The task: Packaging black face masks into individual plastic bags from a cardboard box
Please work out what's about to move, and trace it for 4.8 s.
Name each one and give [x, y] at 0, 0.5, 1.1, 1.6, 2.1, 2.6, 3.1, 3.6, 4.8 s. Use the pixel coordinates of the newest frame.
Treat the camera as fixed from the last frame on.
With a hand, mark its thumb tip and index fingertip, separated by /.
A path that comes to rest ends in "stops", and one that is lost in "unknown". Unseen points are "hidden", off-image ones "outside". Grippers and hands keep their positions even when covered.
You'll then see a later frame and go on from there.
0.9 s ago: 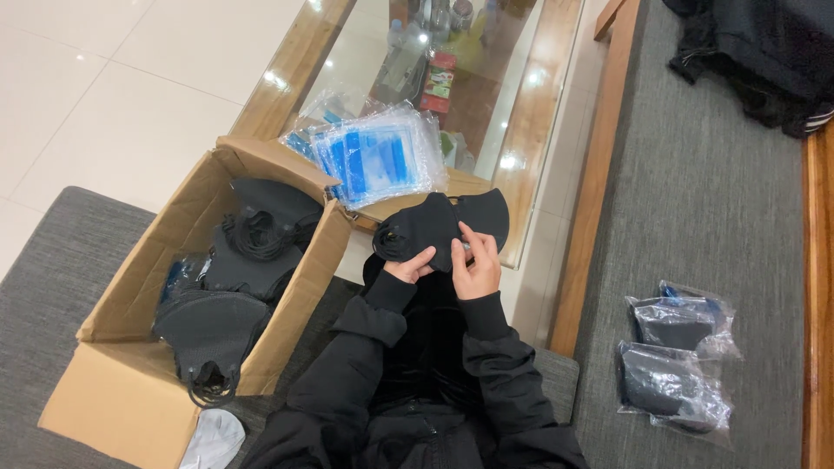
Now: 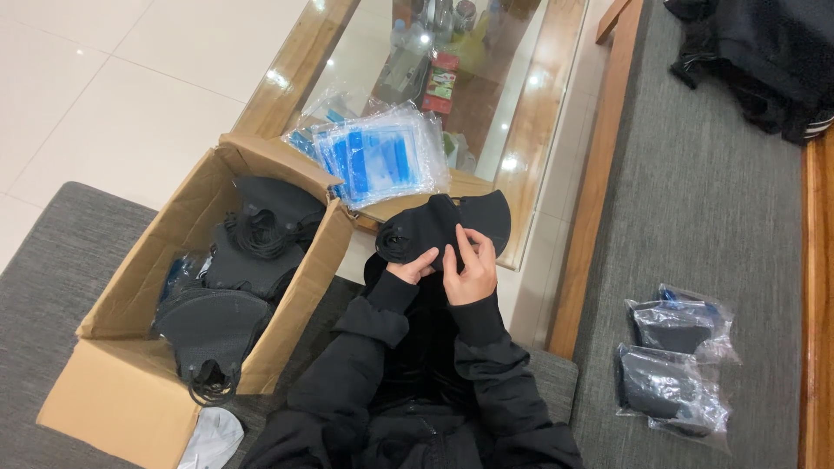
stack of black face masks: [417, 233] [415, 232] [413, 230] [402, 223] [411, 225] [416, 231] stops
black face mask: hidden [427, 229] [434, 236] [483, 211] [482, 216] [481, 219] stops
left hand: [440, 245]/[433, 233] [440, 247]/[430, 234] [439, 244]/[434, 235] [422, 246]/[427, 245] [433, 255]/[428, 239] [429, 250]/[425, 238] [444, 246]/[435, 234] [445, 244]/[432, 237] [449, 250]/[434, 239]
right hand: [451, 243]/[458, 225] [441, 249]/[444, 244] [461, 237]/[465, 232] [494, 228]/[495, 229] [494, 231]/[514, 218] [492, 233]/[505, 221] [452, 249]/[469, 223] [450, 252]/[466, 222] [459, 250]/[458, 245]

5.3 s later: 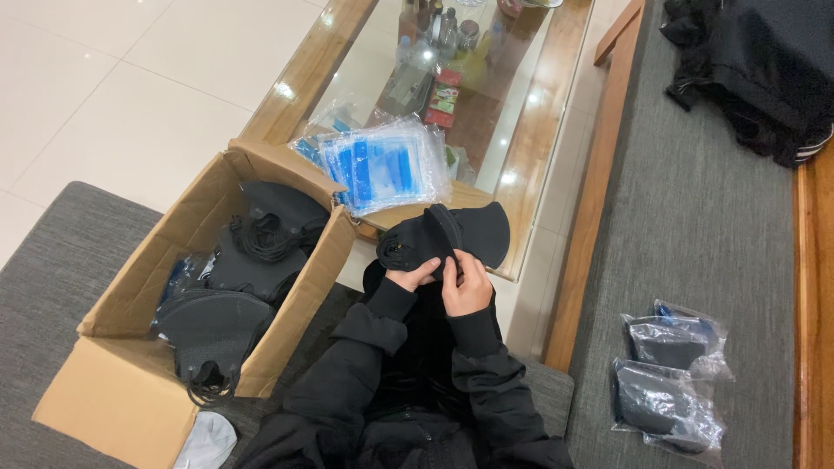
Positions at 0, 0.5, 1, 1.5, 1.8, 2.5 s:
black face mask: [429, 237] [430, 240] [437, 242] [480, 226] stops
left hand: [444, 259]/[430, 249] [443, 262]/[434, 253] [441, 254]/[435, 244] [416, 258]/[424, 257] [418, 260]/[423, 259] [420, 265]/[425, 253]
right hand: [452, 259]/[453, 253] [460, 256]/[461, 252] [467, 244]/[463, 239] [497, 240]/[504, 235] [498, 242]/[513, 235] [495, 241]/[507, 229]

